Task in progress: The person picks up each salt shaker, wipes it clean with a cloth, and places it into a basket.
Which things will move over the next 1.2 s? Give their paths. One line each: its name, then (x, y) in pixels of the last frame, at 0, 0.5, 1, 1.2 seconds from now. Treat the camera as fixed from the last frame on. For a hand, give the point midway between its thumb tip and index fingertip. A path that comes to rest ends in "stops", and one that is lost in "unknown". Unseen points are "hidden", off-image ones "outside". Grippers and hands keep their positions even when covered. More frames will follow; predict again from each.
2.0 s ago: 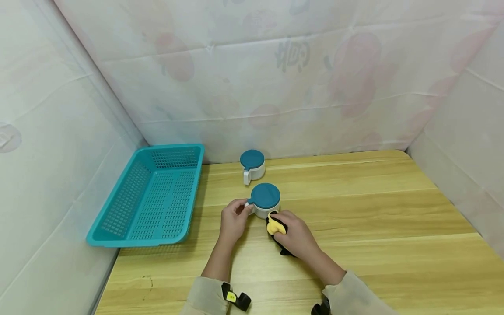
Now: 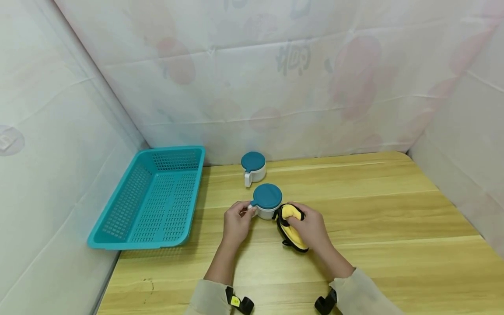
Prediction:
yellow cloth with black trim: (291, 227) (292, 218) stops
right hand: (295, 211) (297, 202) stops

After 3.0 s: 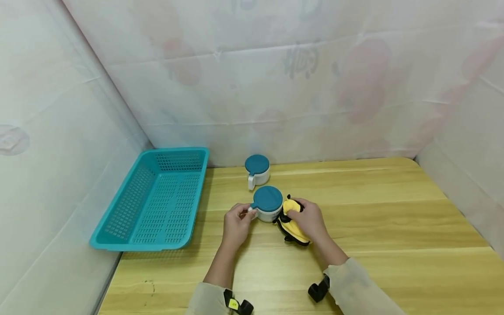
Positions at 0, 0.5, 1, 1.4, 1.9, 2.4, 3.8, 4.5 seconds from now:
yellow cloth with black trim: (291, 221) (294, 210) (291, 208) (289, 217) (287, 227) (293, 223) (293, 216) (292, 223)
right hand: (297, 205) (300, 193) (300, 191) (299, 199) (295, 211) (298, 206) (296, 199) (295, 210)

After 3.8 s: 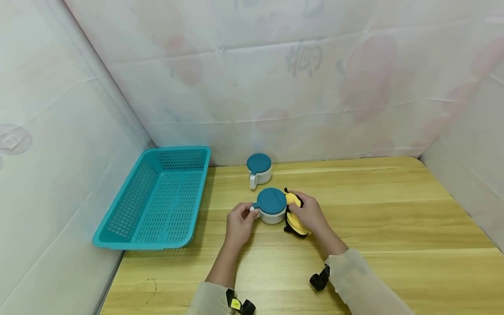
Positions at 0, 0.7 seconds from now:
right hand: (298, 198) (297, 209)

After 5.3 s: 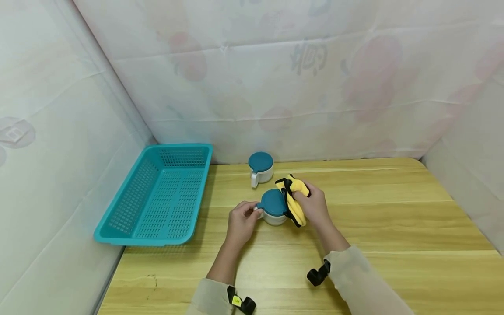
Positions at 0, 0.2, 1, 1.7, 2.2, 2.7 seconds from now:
white salt shaker with blue lid: (274, 207) (274, 207) (274, 207) (275, 207) (270, 216) (268, 219)
yellow cloth with black trim: (294, 199) (294, 202) (296, 213) (303, 209) (269, 201) (267, 202)
right hand: (302, 186) (303, 189) (307, 199) (315, 195) (275, 187) (267, 205)

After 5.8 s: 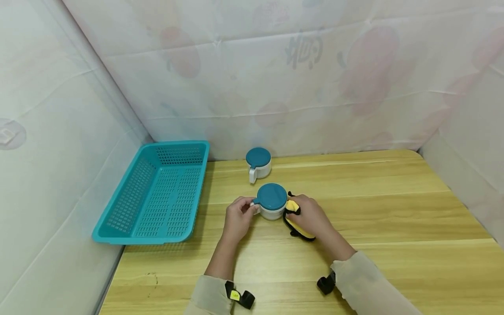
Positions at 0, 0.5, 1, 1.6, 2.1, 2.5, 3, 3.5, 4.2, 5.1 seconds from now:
yellow cloth with black trim: (295, 218) (291, 218) (291, 225) (297, 222) (303, 194) (290, 192) (287, 198) (293, 204) (295, 212) (293, 222)
right hand: (294, 208) (294, 207) (295, 218) (299, 213) (310, 181) (295, 180) (288, 190) (296, 188) (295, 197) (293, 212)

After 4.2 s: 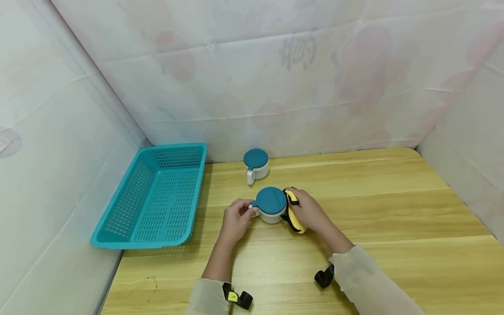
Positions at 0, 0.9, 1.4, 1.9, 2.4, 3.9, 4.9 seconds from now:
yellow cloth with black trim: (293, 213) (291, 222) (297, 218) (291, 222) (293, 226) (295, 222) (293, 207)
right hand: (294, 197) (291, 212) (301, 203) (294, 211) (294, 214) (292, 211) (290, 195)

